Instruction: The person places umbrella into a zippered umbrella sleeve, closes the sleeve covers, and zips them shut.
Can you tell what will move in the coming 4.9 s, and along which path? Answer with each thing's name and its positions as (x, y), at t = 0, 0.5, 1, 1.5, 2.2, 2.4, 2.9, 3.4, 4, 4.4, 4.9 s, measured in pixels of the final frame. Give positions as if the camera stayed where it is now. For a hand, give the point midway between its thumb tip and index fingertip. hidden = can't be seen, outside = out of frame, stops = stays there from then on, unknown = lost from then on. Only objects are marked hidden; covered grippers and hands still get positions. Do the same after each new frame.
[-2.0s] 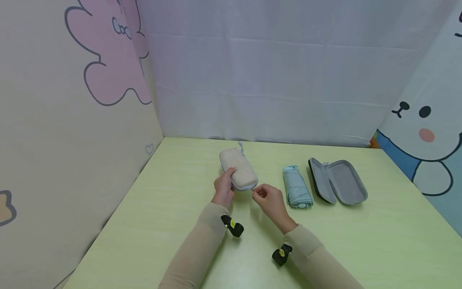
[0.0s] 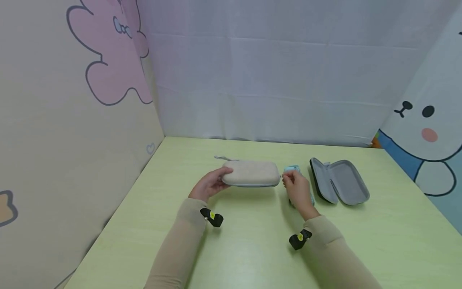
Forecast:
beige zippered umbrella case: (250, 173) (250, 173) (249, 172) (250, 171) (252, 172) (254, 175) (256, 180) (253, 180) (255, 182) (257, 188) (255, 186)
left hand: (230, 171) (230, 169) (229, 169) (230, 168) (233, 170) (235, 176) (241, 189) (244, 184) (245, 186) stops

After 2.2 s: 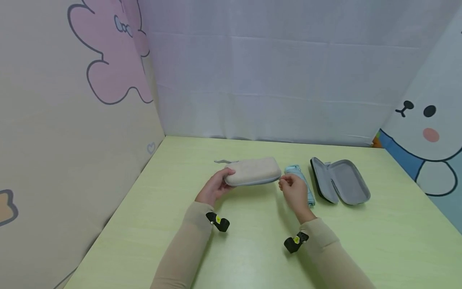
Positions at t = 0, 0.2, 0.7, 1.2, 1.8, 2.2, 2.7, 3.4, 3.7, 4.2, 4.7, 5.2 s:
beige zippered umbrella case: (253, 172) (254, 174) (257, 180) (254, 179) (256, 181) (257, 187) (256, 185) (257, 190) (256, 189) stops
left hand: (234, 170) (236, 175) (242, 189) (244, 183) (246, 185) (246, 191) (247, 188) (250, 193) (249, 190) stops

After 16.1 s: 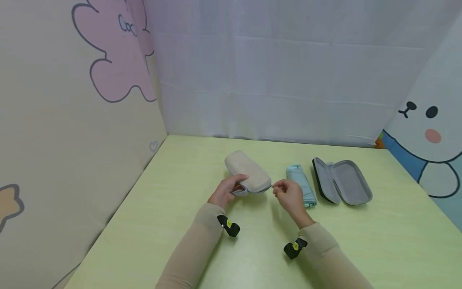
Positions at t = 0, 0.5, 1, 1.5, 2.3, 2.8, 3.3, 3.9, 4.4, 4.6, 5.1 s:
right hand: (274, 189) (273, 187) (272, 187) (273, 187) (272, 185) (269, 187) (269, 186) (267, 186) stops

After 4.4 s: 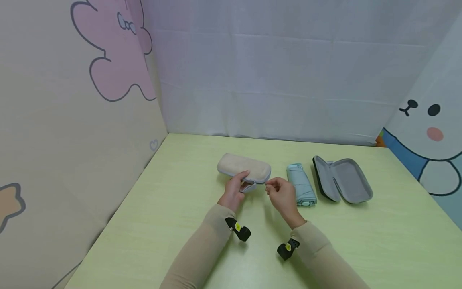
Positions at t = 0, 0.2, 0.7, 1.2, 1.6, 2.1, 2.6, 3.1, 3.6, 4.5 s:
beige zippered umbrella case: (244, 169) (244, 169) (243, 169) (244, 170) (244, 170) (244, 170) (243, 169) (242, 178) stops
left hand: (247, 172) (247, 172) (247, 172) (247, 172) (248, 172) (247, 173) (240, 173) (236, 179) (232, 179) (277, 177)
right hand: (266, 186) (266, 186) (264, 186) (263, 187) (261, 188) (259, 188) (260, 188) (262, 189) (266, 189) (305, 181)

